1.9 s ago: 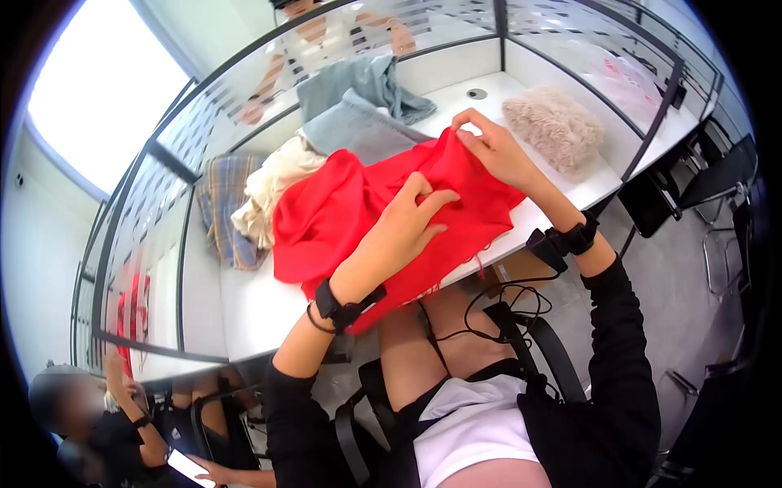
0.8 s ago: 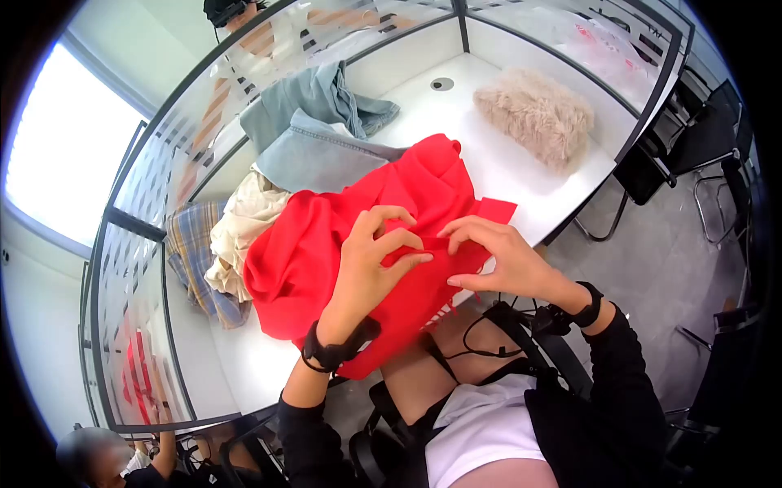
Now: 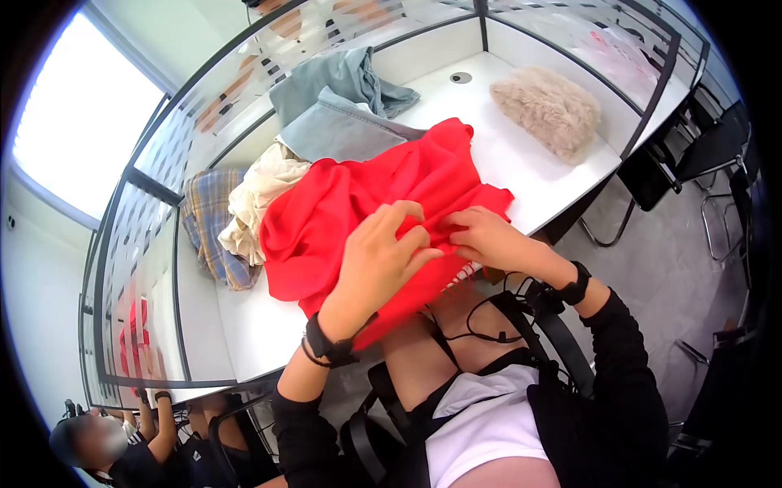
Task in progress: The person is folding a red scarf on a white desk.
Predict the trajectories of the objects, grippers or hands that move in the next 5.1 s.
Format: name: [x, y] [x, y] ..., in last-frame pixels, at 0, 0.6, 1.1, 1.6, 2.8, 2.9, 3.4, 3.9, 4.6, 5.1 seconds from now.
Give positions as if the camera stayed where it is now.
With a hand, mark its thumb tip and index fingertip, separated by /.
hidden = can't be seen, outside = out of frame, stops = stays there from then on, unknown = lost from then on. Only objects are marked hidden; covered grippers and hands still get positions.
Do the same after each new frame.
red fringed scarf: [367, 201] [382, 223] [369, 207] [368, 206] [352, 227] [352, 221] [350, 216] [344, 219] [342, 226] [349, 236]
left hand: [433, 253]/[420, 243] [265, 207]/[273, 186] [456, 208]/[453, 188] [437, 225]/[441, 204] [422, 244]/[423, 234] [405, 236]/[403, 226] [411, 238]/[403, 231] [415, 242]/[404, 234] [419, 242]/[407, 233] [426, 305]/[413, 291]
right hand: [457, 251]/[453, 242] [476, 191]/[467, 182] [470, 202]/[466, 186] [491, 213]/[441, 163] [428, 176]/[411, 182] [444, 179]/[422, 183] [435, 229]/[428, 222] [439, 230]/[429, 227] [437, 240]/[425, 229] [465, 278]/[463, 259]

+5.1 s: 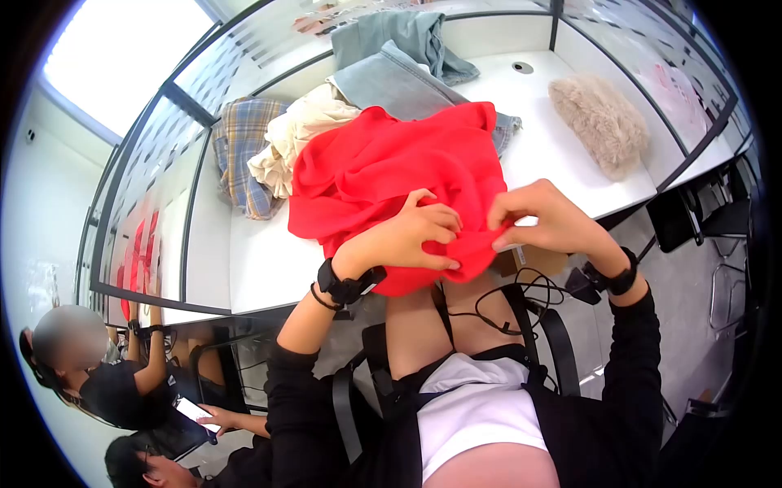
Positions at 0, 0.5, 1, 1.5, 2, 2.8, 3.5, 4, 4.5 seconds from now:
red fringed scarf: [393, 181] [418, 202] [434, 181] [418, 191] [424, 200] [431, 198] [446, 211] [429, 206] [433, 210]
left hand: [451, 270]/[441, 253] [387, 237]/[373, 226] [288, 221]/[280, 206] [317, 319]/[332, 310] [320, 315]/[340, 299] [287, 306]/[295, 299] [303, 329]/[308, 324] [253, 247]/[257, 237] [301, 246]/[303, 248]
right hand: [499, 250]/[503, 231] [602, 169]/[606, 154] [620, 43]/[621, 39] [598, 27]/[601, 25] [612, 37]/[614, 34] [660, 83]/[659, 76] [691, 94]/[691, 86] [690, 107]/[690, 102] [682, 102]/[682, 94]

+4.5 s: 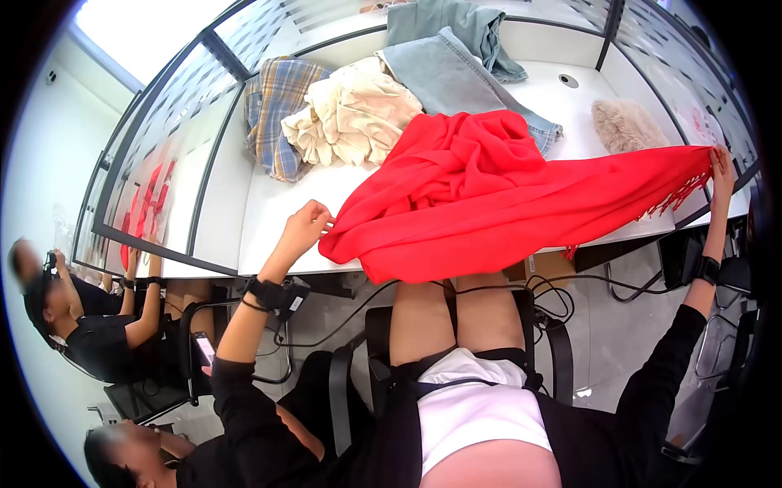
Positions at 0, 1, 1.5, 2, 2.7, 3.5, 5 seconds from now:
red fringed scarf: [470, 201] [450, 199] [435, 204] [460, 212] [471, 227] [435, 229] [487, 44]
left hand: [327, 215]/[328, 218] [209, 182]/[219, 180] [191, 232]/[175, 200] [173, 255]/[170, 246] [184, 272]/[170, 259] [150, 270]/[155, 259] unknown
right hand: [714, 150]/[716, 142] [712, 145]/[712, 139] [706, 174]/[708, 168] [697, 225]/[699, 222] [701, 244]/[701, 237] [705, 224]/[705, 217] unknown

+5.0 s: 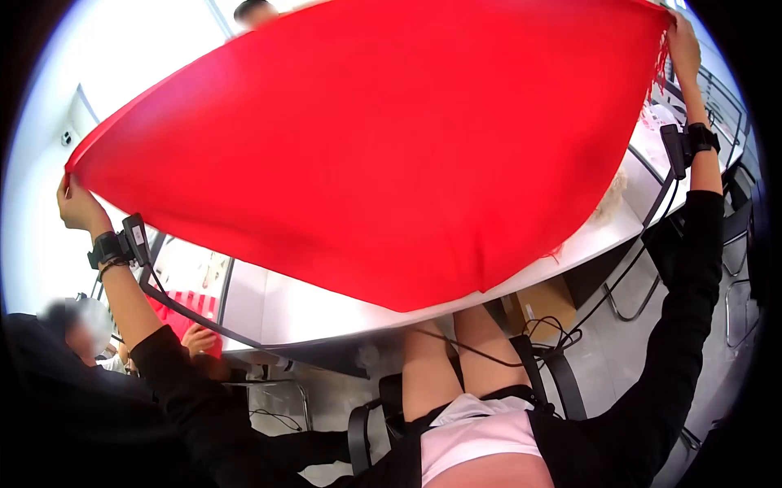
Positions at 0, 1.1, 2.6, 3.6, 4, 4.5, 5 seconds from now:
red fringed scarf: [397, 146] [330, 171] [390, 166] [464, 158] [463, 216] [481, 225] [484, 227]
left hand: [71, 172]/[69, 174] [97, 173]/[96, 172] [118, 145]/[119, 147] [147, 203]/[147, 200] [292, 186]/[300, 178] [482, 209]/[484, 201] [486, 218]/[486, 207]

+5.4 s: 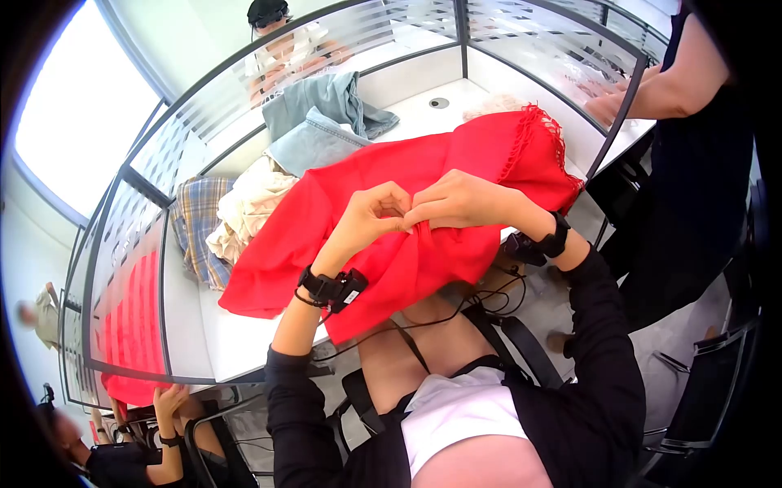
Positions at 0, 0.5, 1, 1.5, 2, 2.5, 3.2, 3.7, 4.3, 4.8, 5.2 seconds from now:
red fringed scarf: [409, 232] [410, 231] [418, 237] [414, 216] [392, 231] [373, 237] [384, 237] stops
left hand: [407, 221]/[406, 210] [401, 222]/[402, 207] [411, 232]/[413, 217] [407, 265]/[410, 254] [345, 280]/[345, 276] [350, 329]/[349, 316] [375, 336]/[380, 329] [365, 346]/[367, 336] [386, 327]/[375, 314] [380, 330]/[384, 321] [377, 328]/[378, 322]
right hand: [431, 222]/[410, 225] [429, 224]/[411, 222] [432, 230]/[423, 229] [420, 163]/[413, 157] [415, 158]/[406, 156] [396, 152]/[402, 146] [405, 141]/[406, 136] [406, 131]/[407, 125] [422, 155]/[424, 151] [431, 162]/[434, 157] [431, 160]/[434, 157]

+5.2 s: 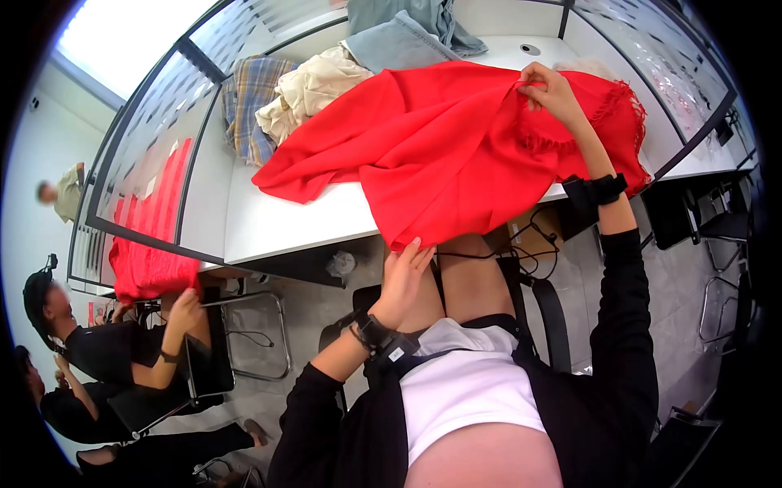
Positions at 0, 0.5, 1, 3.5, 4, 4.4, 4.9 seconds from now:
red fringed scarf: [448, 146] [450, 149] [451, 146] hidden [481, 125] [488, 135] [487, 132]
left hand: [416, 239]/[418, 234] [410, 249]/[405, 248] [419, 250]/[414, 239] unknown

